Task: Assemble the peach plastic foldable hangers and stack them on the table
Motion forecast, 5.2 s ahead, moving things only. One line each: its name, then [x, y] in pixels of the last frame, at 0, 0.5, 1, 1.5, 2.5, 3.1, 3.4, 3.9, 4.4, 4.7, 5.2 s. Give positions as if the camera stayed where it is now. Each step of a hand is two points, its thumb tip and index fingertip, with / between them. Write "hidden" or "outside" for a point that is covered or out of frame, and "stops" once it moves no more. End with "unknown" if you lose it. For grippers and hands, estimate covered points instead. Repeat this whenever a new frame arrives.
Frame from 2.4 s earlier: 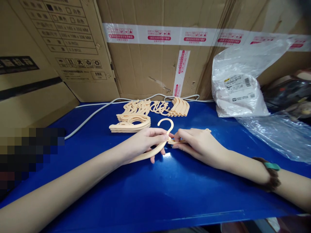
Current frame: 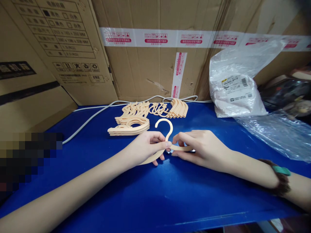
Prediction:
peach foldable hanger body with hook: [168, 144] [170, 145] [172, 145] [174, 145] [177, 144] [184, 139] [184, 137] [184, 138] [182, 138] [176, 135] [184, 131]
left hand: [176, 146]/[168, 147] [176, 146]/[169, 156] [171, 148]/[161, 154] [170, 151]/[162, 154] [174, 155]/[165, 155] [170, 149]/[163, 150] [167, 147]/[164, 148] [165, 148]/[167, 149] [166, 141]/[166, 138] [132, 104]/[131, 104] [131, 107]/[127, 108]
right hand: [175, 153]/[177, 148] [176, 150]/[182, 142] [176, 148]/[181, 134] [175, 153]/[176, 130] [180, 142]/[176, 140] [188, 130]/[185, 132] [188, 129]/[184, 131] [186, 128]/[183, 129] [181, 134]/[179, 132] [176, 151]/[173, 146] [178, 147]/[180, 148]

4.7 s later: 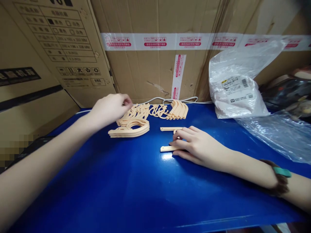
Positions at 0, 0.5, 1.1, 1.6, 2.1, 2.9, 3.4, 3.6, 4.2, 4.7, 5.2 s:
peach foldable hanger body with hook: [175, 137] [182, 133] [184, 132] [184, 132] [182, 135] [183, 131] [181, 134] stops
peach hanger end piece with clip: hidden [126, 111] [126, 109] [124, 68] [160, 138] [158, 145] [160, 147] [160, 149] [159, 148] [157, 146] [160, 147]
left hand: [132, 106]/[130, 106] [131, 110]/[128, 110] [132, 106]/[128, 106] [129, 72]/[130, 70] [166, 140]/[158, 147] [167, 147]/[156, 155] [164, 149]/[154, 151] [165, 150]/[153, 150] [164, 151]/[152, 152] [163, 150]/[151, 154] [163, 148]/[152, 151]
right hand: [174, 153]/[172, 149] [176, 150]/[179, 150] [178, 149]/[177, 146] [178, 149]/[176, 145] [177, 151]/[179, 151] [177, 149]/[173, 144] [177, 151]/[172, 146] [178, 151]/[171, 148] [178, 152]/[171, 147] [178, 150]/[171, 144] [177, 150]/[171, 147]

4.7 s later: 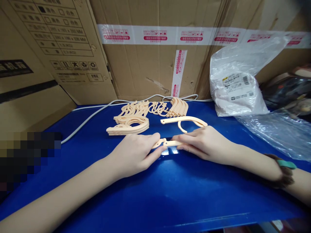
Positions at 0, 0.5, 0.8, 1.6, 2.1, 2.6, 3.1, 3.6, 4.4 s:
peach foldable hanger body with hook: [182, 129] [181, 131] [180, 134] [179, 133] [179, 130] [176, 127] [178, 128] [183, 140] [181, 137]
peach hanger end piece with clip: [157, 144] [161, 145] [161, 148] [160, 150] [158, 148] [154, 145] [153, 143] [157, 164] [167, 140]
left hand: [164, 148]/[152, 152] [164, 146]/[153, 148] [164, 148]/[153, 150] [163, 148]/[152, 153] [162, 146]/[152, 151] [160, 143]/[149, 151] [158, 141]/[146, 150] [153, 169]/[152, 168] [158, 148]/[163, 152]
right hand: [179, 148]/[172, 142] [178, 148]/[172, 145] [179, 151]/[171, 147] [179, 151]/[170, 148] [177, 148]/[178, 145] [180, 141]/[179, 136] [186, 125]/[180, 126] [183, 132]/[177, 131] [183, 130]/[178, 128]

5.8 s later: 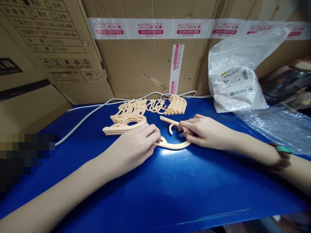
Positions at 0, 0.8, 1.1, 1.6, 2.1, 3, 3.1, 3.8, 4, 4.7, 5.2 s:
peach foldable hanger body with hook: [179, 135] [170, 152] [166, 156] [160, 152] [157, 150] [152, 149] stops
peach hanger end piece with clip: hidden hidden hidden hidden hidden [143, 106] [143, 106] [151, 88] [168, 103] [174, 147] [178, 126]
left hand: [156, 141]/[157, 146] [160, 144]/[157, 142] [161, 151]/[162, 144] [153, 145]/[157, 144] [152, 140]/[152, 143] [144, 103]/[140, 102] [145, 103]/[141, 102] [152, 69]/[147, 72] [161, 96]/[157, 103] [172, 139]/[160, 149] [152, 139]/[149, 140]
right hand: [184, 134]/[180, 135] [175, 161]/[179, 160] [171, 174]/[174, 168] [177, 143]/[176, 136] [177, 152]/[178, 150] [184, 138]/[191, 143] [183, 139]/[190, 143] [184, 126]/[184, 128] [184, 122]/[186, 114] [177, 142]/[167, 134] [179, 131]/[181, 135]

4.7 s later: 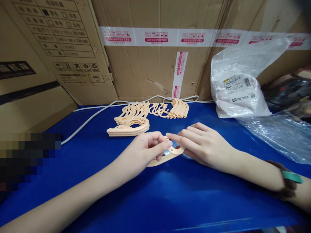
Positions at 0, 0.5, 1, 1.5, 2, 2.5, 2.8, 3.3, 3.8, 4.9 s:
peach foldable hanger body with hook: [158, 160] [156, 153] [157, 148] [166, 150] [166, 147] [167, 141] [168, 140] [169, 141] [169, 142] [171, 146]
peach hanger end piece with clip: [177, 151] [180, 130] [178, 134] [179, 135] [180, 134] [182, 136] [181, 136] [184, 138] [183, 141] [192, 148]
left hand: [175, 142]/[163, 152] [155, 142]/[152, 143] [152, 138]/[150, 137] [174, 160]/[171, 148] [171, 154]/[168, 154] [168, 146]/[167, 147] [168, 145]/[167, 148] [168, 148]/[173, 147] [168, 149]/[173, 146] [170, 154]/[172, 154]
right hand: [180, 146]/[170, 138] [182, 135]/[183, 139] [180, 137]/[187, 144] [182, 137]/[188, 144] [183, 136]/[188, 143] [182, 137]/[191, 146] [182, 138]/[190, 146] [179, 144]/[186, 148] [181, 145]/[182, 144] [183, 152]/[183, 151]

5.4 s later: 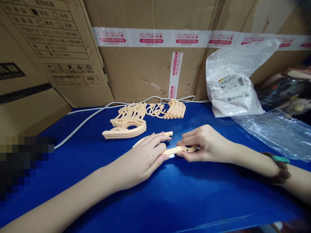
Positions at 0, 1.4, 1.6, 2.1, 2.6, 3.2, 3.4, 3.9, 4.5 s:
peach foldable hanger body with hook: [169, 148] [161, 161] [161, 163] [164, 154] [167, 152] [172, 152] [174, 153] [171, 152] [168, 138]
peach hanger end piece with clip: hidden [163, 141] [163, 141] [166, 143] [167, 142] [167, 141] [164, 148] [157, 156] [155, 145]
peach hanger end piece with clip: [190, 149] [178, 168] [175, 174] [179, 153] [181, 144] [177, 143] [171, 138] [165, 143] [163, 128]
left hand: [168, 156]/[171, 155] [163, 146]/[167, 138] [163, 147]/[167, 138] [164, 146]/[169, 139] [158, 144]/[170, 139] [158, 149]/[170, 137] [166, 161]/[170, 135] [169, 168]/[168, 134] [166, 156]/[163, 124]
right hand: [181, 154]/[181, 155] [187, 198]/[184, 177] [190, 197]/[179, 184] [192, 160]/[176, 155] [191, 152]/[177, 151] [181, 141]/[177, 138] [178, 156]/[175, 143] [179, 141]/[182, 140] [179, 136]/[180, 142]

